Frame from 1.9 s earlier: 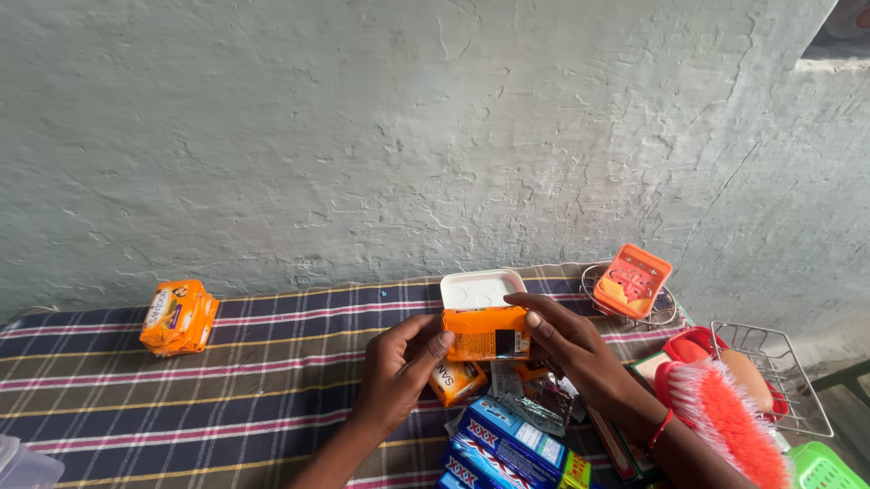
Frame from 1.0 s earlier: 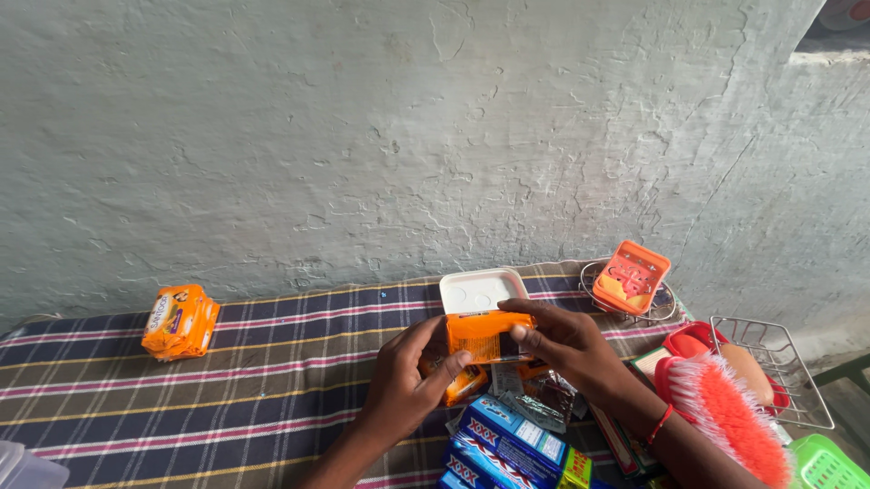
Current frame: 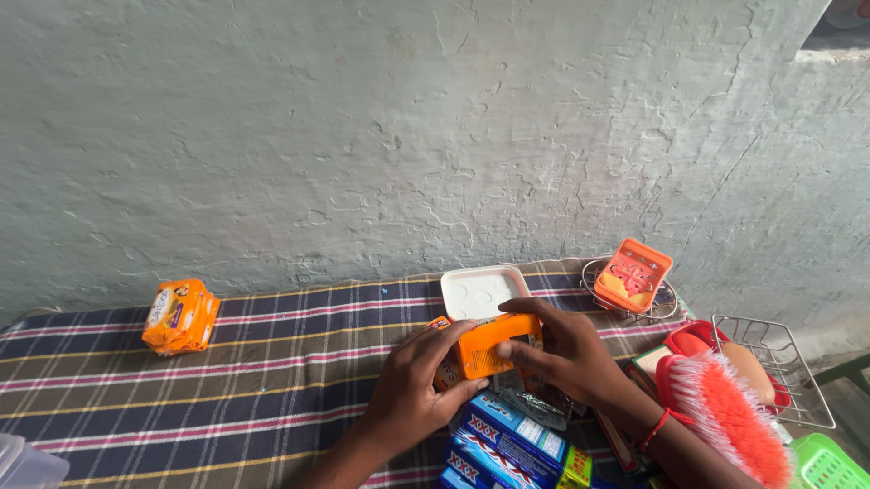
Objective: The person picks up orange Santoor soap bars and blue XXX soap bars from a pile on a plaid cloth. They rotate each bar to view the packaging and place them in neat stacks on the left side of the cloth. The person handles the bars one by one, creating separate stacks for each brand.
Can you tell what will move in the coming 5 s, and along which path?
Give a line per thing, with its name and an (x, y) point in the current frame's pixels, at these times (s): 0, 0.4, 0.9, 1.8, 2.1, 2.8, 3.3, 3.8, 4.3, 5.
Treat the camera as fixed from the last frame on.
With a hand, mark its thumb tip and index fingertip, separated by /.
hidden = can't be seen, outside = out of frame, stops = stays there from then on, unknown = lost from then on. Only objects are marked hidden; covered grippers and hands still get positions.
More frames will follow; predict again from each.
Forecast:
left hand: (483, 385)/(471, 323) (486, 391)/(475, 325) (484, 392)/(475, 328) (481, 394)/(492, 357) (485, 389)/(498, 367) (480, 370)/(462, 336) (480, 373)/(455, 341) (470, 373)/(451, 324) (468, 375)/(446, 314) (465, 367)/(440, 307)
right hand: (504, 351)/(502, 314) (503, 347)/(503, 317) (499, 389)/(506, 310) (517, 342)/(500, 328) (514, 369)/(500, 326) (514, 362)/(505, 306) (506, 369)/(502, 309) (517, 369)/(506, 295) (512, 370)/(502, 302) (514, 355)/(497, 316)

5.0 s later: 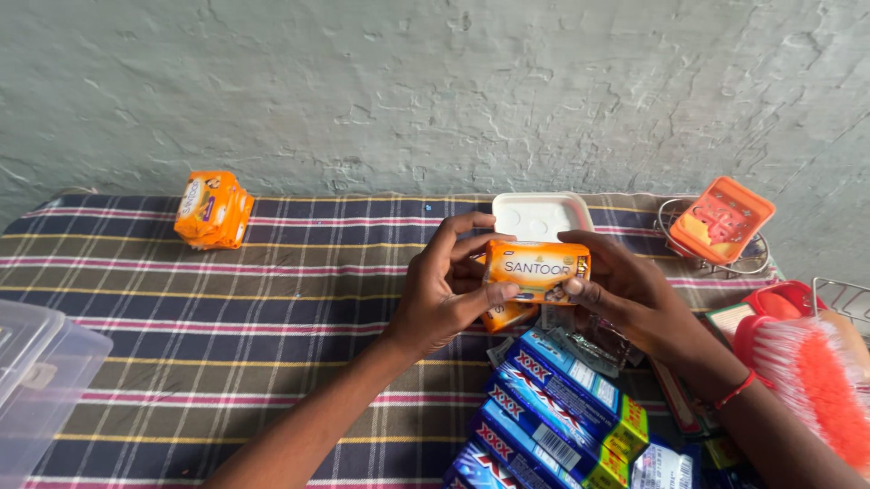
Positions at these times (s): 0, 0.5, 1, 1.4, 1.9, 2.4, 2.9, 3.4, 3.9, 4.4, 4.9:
orange Santoor soap bar: (537, 272) (530, 271) (530, 276) (531, 279) (534, 277) (509, 252) (412, 184) (309, 163) (289, 193) (289, 188) (264, 215)
left hand: (518, 289)/(495, 221) (510, 285)/(504, 235) (512, 286)/(508, 241) (513, 293)/(517, 253) (516, 292)/(520, 255) (496, 291)/(499, 242) (411, 245)/(406, 206) (298, 200)/(254, 159) (264, 206)/(278, 205) (340, 219)/(377, 213) (391, 247)/(440, 231)
right hand: (572, 284)/(554, 241) (578, 269)/(554, 244) (563, 301)/(547, 244) (580, 274)/(549, 254) (574, 282)/(552, 248) (551, 227)/(529, 217) (424, 161)/(426, 146) (314, 142)/(327, 124) (287, 209)/(274, 156) (287, 226)/(270, 143) (260, 254)/(238, 171)

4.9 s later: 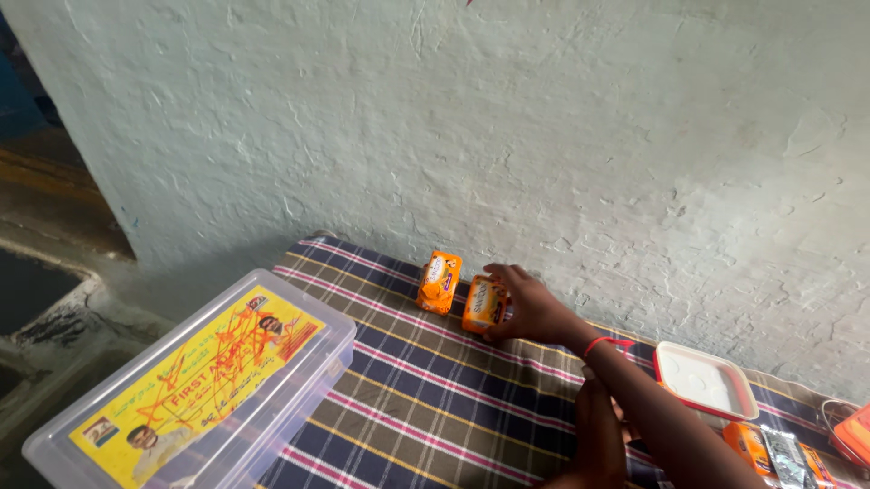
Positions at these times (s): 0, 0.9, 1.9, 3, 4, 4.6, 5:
orange Santoor soap bar: hidden hidden (678, 440) (690, 438) (699, 453) stops
left hand: (585, 371)/(624, 372) (591, 367)/(643, 389) (690, 415)/(658, 386) (738, 439)/(716, 399) (755, 455)/(733, 401) (749, 457)/(732, 405) (747, 451)/(719, 400)
right hand: (484, 338)/(485, 268) (495, 351)/(487, 271) outside/(725, 423) (737, 481)/(750, 405) (762, 457)/(741, 432) (771, 452)/(737, 432) (771, 449)/(737, 427)

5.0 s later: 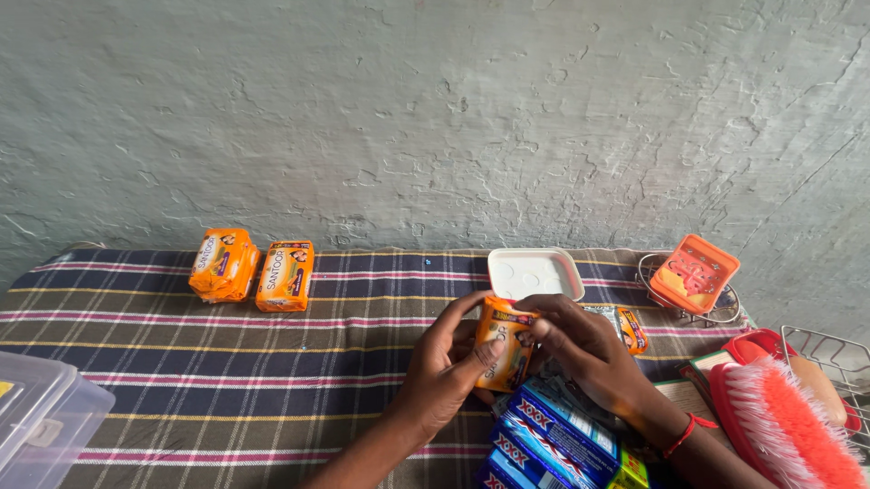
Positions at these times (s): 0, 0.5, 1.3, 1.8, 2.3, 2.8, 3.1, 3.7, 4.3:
orange Santoor soap bar: (504, 344) (503, 329) (511, 327) (511, 325) (510, 328) (509, 330) (507, 323) (506, 322) (500, 321)
left hand: (501, 341)/(492, 294) (499, 359)/(483, 295) (496, 361)/(492, 294) (499, 358)/(482, 293) (498, 360)/(489, 298) (496, 358)/(486, 296) (515, 377)/(488, 294) (495, 348)/(492, 308) (484, 338)/(489, 315)
right hand: (538, 325)/(518, 313) (516, 375)/(519, 288) (538, 321)/(527, 291) (551, 307)/(530, 287) (551, 309)/(527, 290) (548, 316)/(530, 286) (551, 313)/(534, 290) (532, 335)/(520, 290) (526, 357)/(522, 288)

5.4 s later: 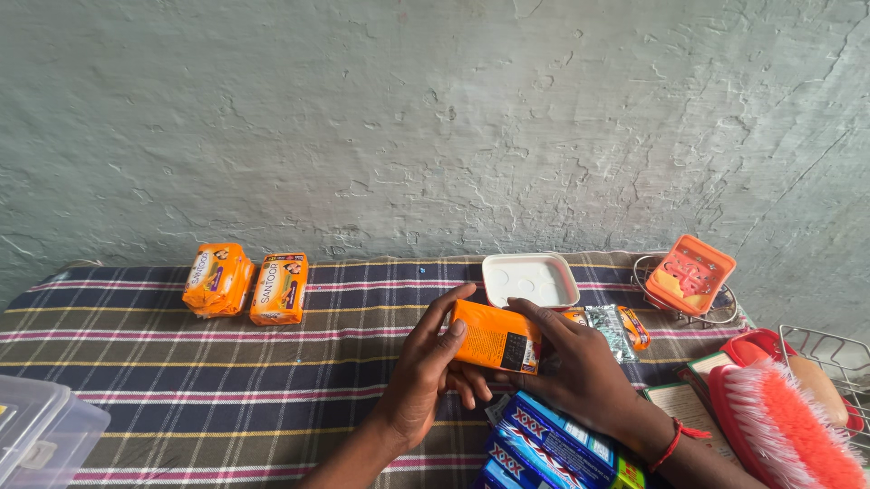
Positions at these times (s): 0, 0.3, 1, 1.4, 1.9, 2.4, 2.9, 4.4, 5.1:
left hand: (459, 323)/(471, 291) (490, 362)/(475, 299) (497, 359)/(478, 321) (492, 355)/(476, 317) (481, 344)/(471, 311) (472, 355)/(477, 308) (471, 353)/(478, 309) (471, 362)/(480, 307) (471, 369)/(479, 314)
right hand: (504, 382)/(509, 294) (507, 385)/(513, 306) (543, 327)/(512, 303) (562, 305)/(519, 303) (526, 346)/(509, 306) (541, 318)/(513, 317) (534, 323)/(516, 318) (541, 325)/(509, 321) (534, 335)/(506, 323)

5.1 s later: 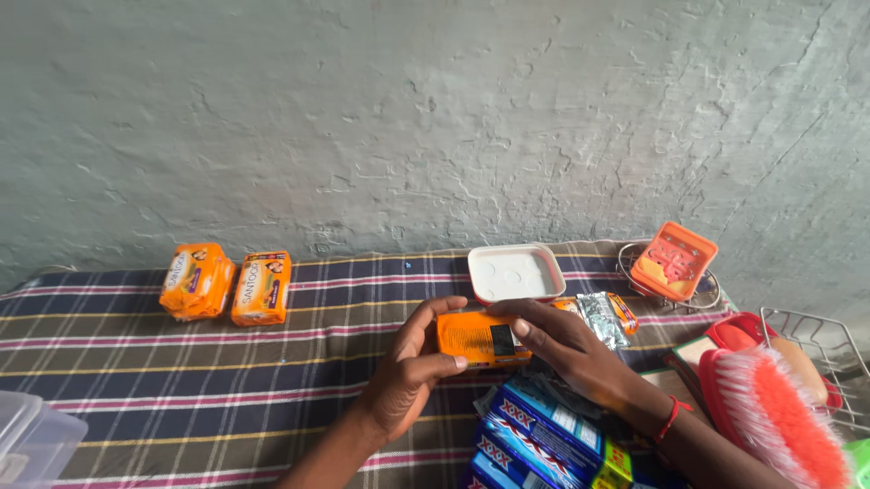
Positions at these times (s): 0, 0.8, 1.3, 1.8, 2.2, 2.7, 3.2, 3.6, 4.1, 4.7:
left hand: (456, 363)/(463, 307) (456, 366)/(462, 306) (447, 364)/(459, 302) (448, 371)/(463, 302) (452, 341)/(468, 314) (452, 332)/(482, 318) (455, 325)/(488, 331) (452, 322)/(490, 334) (444, 316)/(479, 328) (453, 323)/(460, 294)
right hand: (518, 326)/(492, 315) (515, 328)/(490, 317) (517, 334)/(492, 322) (515, 337)/(492, 320) (507, 354)/(493, 311) (518, 320)/(497, 307) (516, 325)/(505, 292) (528, 321)/(507, 289) (514, 367)/(501, 283) (506, 362)/(503, 289)

